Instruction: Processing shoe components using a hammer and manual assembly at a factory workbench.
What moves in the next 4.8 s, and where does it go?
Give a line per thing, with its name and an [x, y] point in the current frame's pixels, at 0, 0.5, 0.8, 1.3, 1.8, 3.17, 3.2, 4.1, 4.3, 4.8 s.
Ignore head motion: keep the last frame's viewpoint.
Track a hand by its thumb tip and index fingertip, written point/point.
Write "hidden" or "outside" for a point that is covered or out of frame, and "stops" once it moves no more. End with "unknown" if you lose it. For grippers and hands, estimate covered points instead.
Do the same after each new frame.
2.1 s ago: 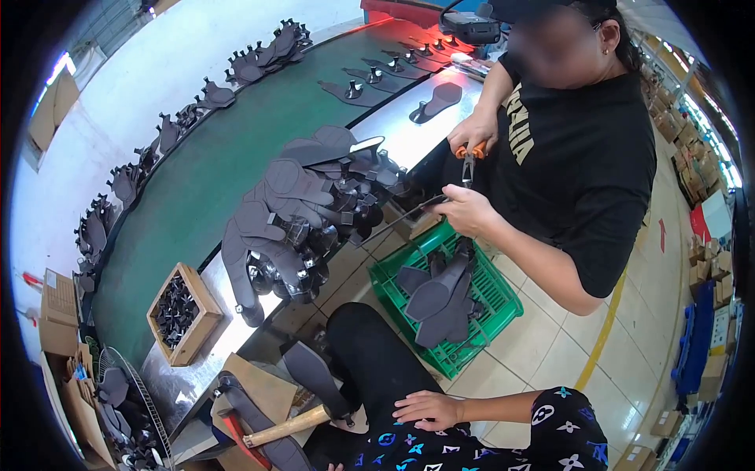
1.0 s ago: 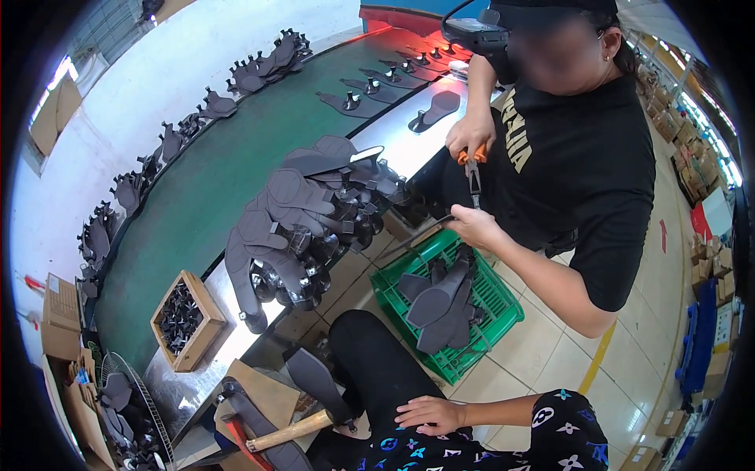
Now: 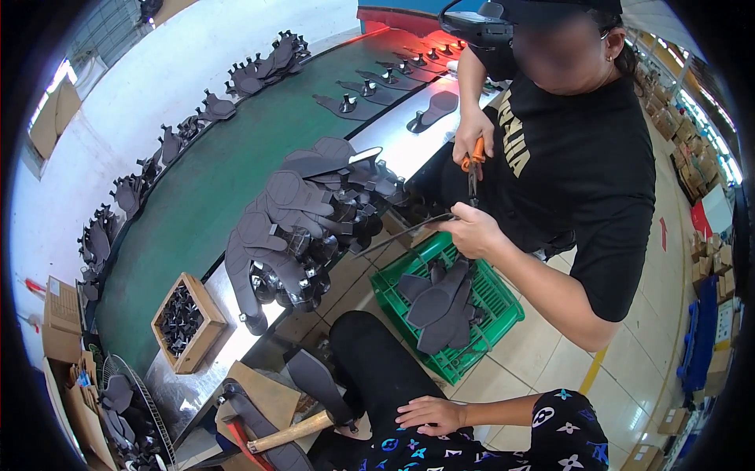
red-headed hammer with wooden handle: [281, 437] [281, 437] [281, 437] [281, 437] [281, 437] [423, 380] [422, 380] [309, 411] [290, 455] [265, 412]
dark gray heeled shoe sole: [415, 228] [415, 228] [415, 228] [376, 386] outside outside stops
small black heel tip: hidden hidden hidden hidden hidden hidden hidden [220, 428] outside [258, 446]
left hand: outside outside/[347, 465] outside/[347, 462] outside outside [182, 324]/[179, 319] [185, 319]/[182, 315] [215, 436]/[226, 431] outside [235, 434]/[215, 429]

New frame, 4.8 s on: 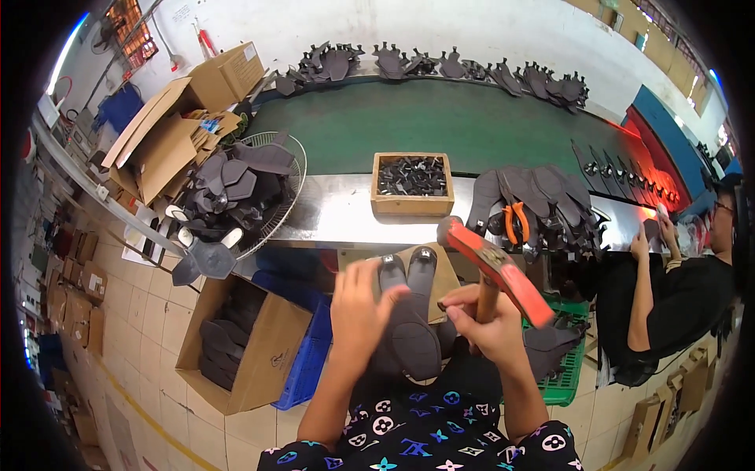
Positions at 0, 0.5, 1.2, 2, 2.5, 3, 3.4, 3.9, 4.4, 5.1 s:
red-headed hammer with wooden handle: [491, 286] [408, 264] [396, 280] [426, 284] [418, 291] [499, 287] [448, 282] [397, 314] [412, 318] [412, 318]
dark gray heeled shoe sole: [407, 320] [397, 335] [395, 339] [394, 342] [401, 342] [394, 340] [390, 346] [402, 438] outside [426, 460]
small black heel tip: [444, 306] [390, 278] [392, 278] [394, 279] [394, 277] [393, 275] [404, 316] [424, 393] [450, 445] [447, 418]
left hand: [400, 284]/[382, 266] [396, 283]/[391, 271] [396, 292]/[391, 277] [394, 287]/[392, 273] [393, 291]/[386, 267] [399, 301]/[359, 246] [392, 294]/[388, 283] [422, 412]/[437, 416] [439, 457]/[452, 463] [442, 437]/[458, 448]
right hand: [449, 315]/[448, 305] [404, 280]/[407, 273] [411, 285]/[401, 272] [427, 318]/[429, 285] [428, 322]/[427, 286] [443, 320]/[445, 283] [440, 310]/[439, 269] [416, 352]/[403, 330] [460, 454]/[447, 431] [457, 432]/[437, 417]

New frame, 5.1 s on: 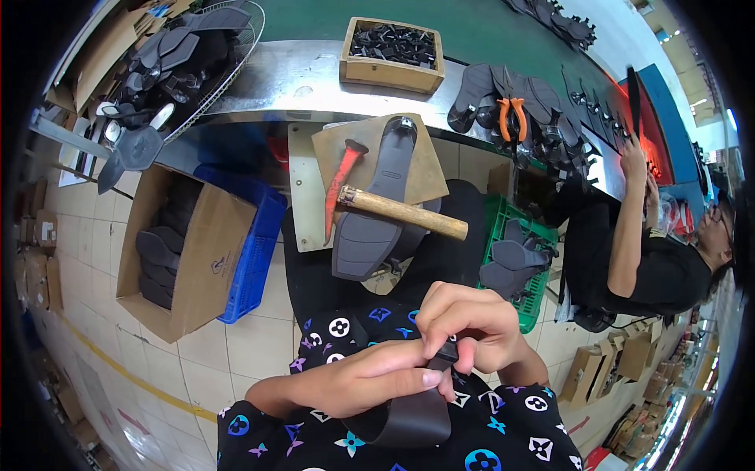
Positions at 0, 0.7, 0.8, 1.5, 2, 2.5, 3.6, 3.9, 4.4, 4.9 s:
red-headed hammer with wooden handle: [385, 207] [385, 207] [385, 207] [385, 207] [385, 207] [375, 207] [535, 292] [521, 281] [542, 242] [554, 234]
dark gray heeled shoe sole: [415, 410] [421, 401] [423, 398] [448, 407] [423, 389] [163, 27] hidden hidden hidden hidden
small black heel tip: [446, 352] [456, 343] [455, 340] [481, 352] [458, 332] hidden hidden hidden hidden hidden
left hand: [435, 377]/[449, 389] [439, 367]/[449, 379] [441, 366]/[450, 375] [461, 377]/[473, 382] [446, 356]/[452, 374] [81, 93]/[85, 91] [386, 47]/[388, 45] [382, 48]/[386, 50] [379, 53]/[387, 51] [453, 90]/[449, 94]
right hand: [467, 376]/[429, 349] [485, 361]/[428, 339] [479, 363]/[432, 338] [509, 375]/[464, 347] [472, 351]/[439, 328] [386, 236]/[406, 176] [507, 286]/[504, 287] [515, 264]/[511, 256] [524, 222]/[513, 213] [535, 228]/[536, 209]

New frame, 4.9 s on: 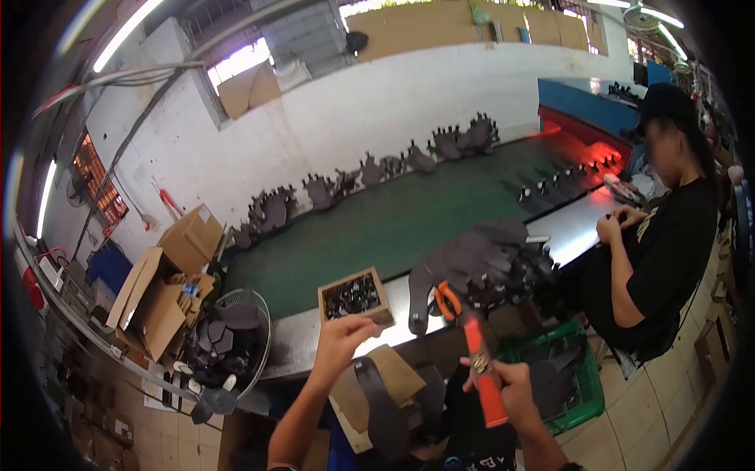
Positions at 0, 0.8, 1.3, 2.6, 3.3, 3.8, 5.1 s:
red-headed hammer with wooden handle: [485, 371] [420, 400] [368, 348] [380, 375] [381, 367] [409, 353] [383, 390]
dark gray heeled shoe sole: [382, 409] [382, 409] [393, 413] [397, 418] [396, 411] [397, 420] outside
small black heel tip: hidden [404, 415] [364, 362] [367, 371] [365, 365] hidden outside
left hand: [371, 327]/[374, 328] [393, 413]/[395, 410] [371, 370]/[364, 361] [368, 378]/[366, 365] [383, 389]/[335, 353] [373, 387]/[369, 372] outside
right hand: [467, 377]/[464, 363] [411, 420]/[415, 403] [368, 362]/[371, 357] [385, 395]/[387, 387] [383, 387]/[384, 377] [400, 380]/[393, 361] outside

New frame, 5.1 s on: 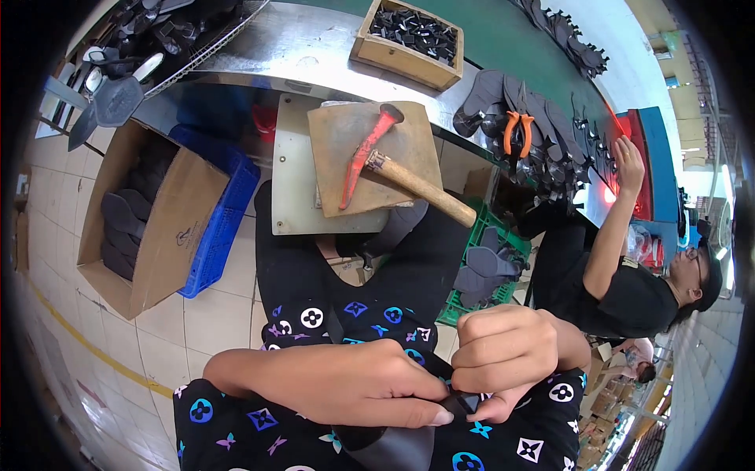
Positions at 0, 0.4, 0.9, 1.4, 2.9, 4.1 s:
red-headed hammer with wooden handle: [403, 178] [403, 178] [403, 178] [403, 178] [506, 297] [549, 326]
dark gray heeled shoe sole: [395, 442] [409, 421] hidden hidden hidden hidden
dark gray heeled shoe sole: [396, 231] [396, 231] [396, 231] [448, 265] [444, 200] hidden
small black heel tip: [464, 403] [454, 355] hidden hidden hidden hidden
left hand: [430, 424]/[426, 415] [445, 380]/[418, 380] unknown
right hand: [469, 414]/[457, 375] [507, 377]/[434, 326] [406, 235]/[412, 240] [445, 268]/[427, 262] [488, 279]/[477, 281] [492, 333]/[506, 317]

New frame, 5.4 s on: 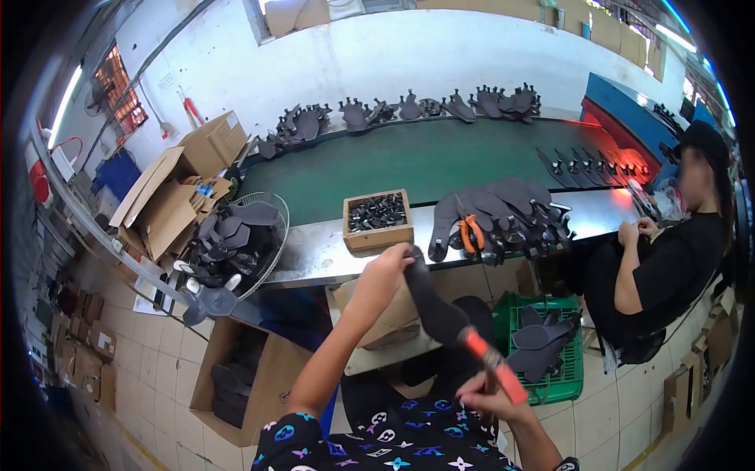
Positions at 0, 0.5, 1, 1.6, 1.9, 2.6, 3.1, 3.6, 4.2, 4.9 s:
red-headed hammer with wooden handle: [493, 370] [402, 264] [397, 275] [386, 273] [383, 278] [392, 278] [390, 289] [387, 290] [382, 283] [375, 296]
dark gray heeled shoe sole: [432, 301] [397, 336] [396, 333] [397, 331] [397, 332] [398, 334] [401, 339] [398, 334] [391, 382] [395, 417]
small black heel tip: hidden [387, 285] [384, 289] hidden hidden [383, 288] hidden hidden [403, 341] [416, 372]
left hand: [413, 265]/[414, 253] [391, 300]/[384, 290] [389, 300]/[383, 288] [384, 292]/[381, 282] [385, 292]/[379, 282] [381, 294]/[384, 286] [382, 297]/[379, 279] [385, 311]/[357, 273] [395, 352]/[397, 351] [409, 388]/[433, 400]
right hand: [462, 401]/[460, 392] [392, 288]/[392, 283] [393, 290]/[398, 284] [389, 284]/[390, 274] [392, 289]/[391, 277] [401, 300]/[401, 275] [399, 309]/[398, 286] [404, 313]/[398, 293] [402, 302]/[394, 276] [425, 364]/[402, 375]

